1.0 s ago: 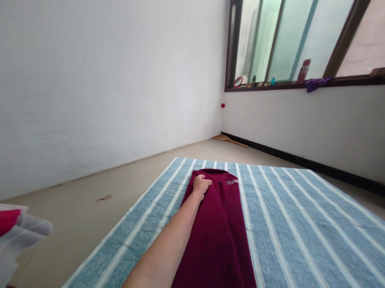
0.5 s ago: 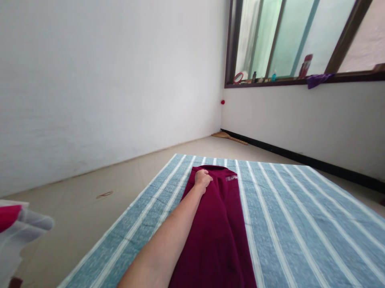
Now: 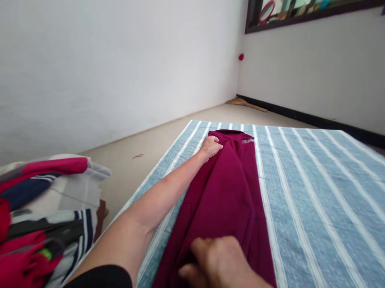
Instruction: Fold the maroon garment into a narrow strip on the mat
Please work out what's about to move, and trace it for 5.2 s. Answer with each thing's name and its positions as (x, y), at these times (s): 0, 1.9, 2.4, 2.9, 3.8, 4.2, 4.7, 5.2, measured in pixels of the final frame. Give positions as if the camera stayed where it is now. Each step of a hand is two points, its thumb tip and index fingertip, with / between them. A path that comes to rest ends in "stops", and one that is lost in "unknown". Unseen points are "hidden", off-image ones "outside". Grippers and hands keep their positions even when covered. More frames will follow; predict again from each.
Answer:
maroon garment: (226, 200) (221, 180) (223, 179) (226, 197) stops
right hand: (194, 255)/(203, 253) (227, 151)/(232, 156) (225, 145)/(226, 148) (211, 167)/(218, 158) (204, 202)/(210, 177) (211, 228)/(216, 201) (209, 267)/(209, 232) (206, 273)/(207, 235)

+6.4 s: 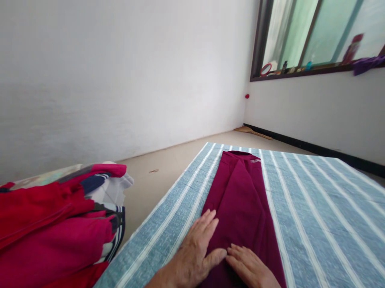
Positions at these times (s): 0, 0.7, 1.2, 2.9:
left hand: (225, 254)/(220, 222) (225, 240)/(217, 213) (221, 240)/(222, 217) (223, 238)/(222, 217)
right hand: outside/(224, 258) (233, 277)/(222, 260) (234, 274)/(225, 257) outside

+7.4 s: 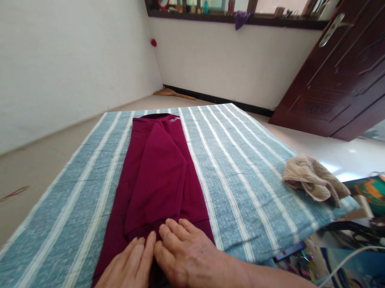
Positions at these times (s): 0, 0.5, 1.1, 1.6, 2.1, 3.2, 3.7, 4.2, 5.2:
right hand: (160, 270)/(154, 242) (151, 233)/(155, 218) (158, 178)/(156, 171) (156, 171)/(162, 157) (157, 173)/(162, 159) (157, 174)/(161, 161) (157, 174)/(160, 161) (156, 175)/(161, 160) (179, 129)/(175, 129)

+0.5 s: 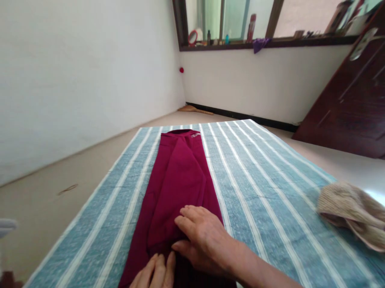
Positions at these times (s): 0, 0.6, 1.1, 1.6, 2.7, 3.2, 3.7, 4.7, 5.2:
maroon garment: (178, 192) (178, 192) (178, 192) (178, 192) (178, 192) (178, 192) (178, 192) (178, 192) (182, 170)
right hand: (174, 248)/(178, 232) (181, 190)/(179, 182) (179, 182)/(184, 169) (179, 184)/(184, 171) (179, 185)/(183, 172) (179, 185)/(182, 172) (178, 186)/(183, 172) (200, 142)/(197, 142) (195, 137)/(193, 137)

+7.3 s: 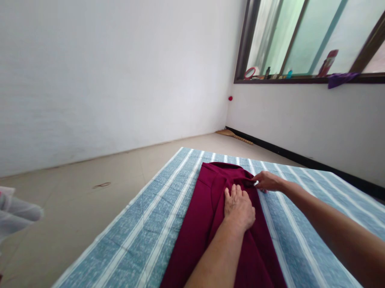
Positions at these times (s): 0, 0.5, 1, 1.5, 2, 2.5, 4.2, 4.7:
right hand: (259, 187)/(252, 188) (256, 182)/(254, 188) (250, 178)/(251, 181) (249, 181)/(251, 182) (250, 176)/(252, 178) (249, 180)/(253, 182) unknown

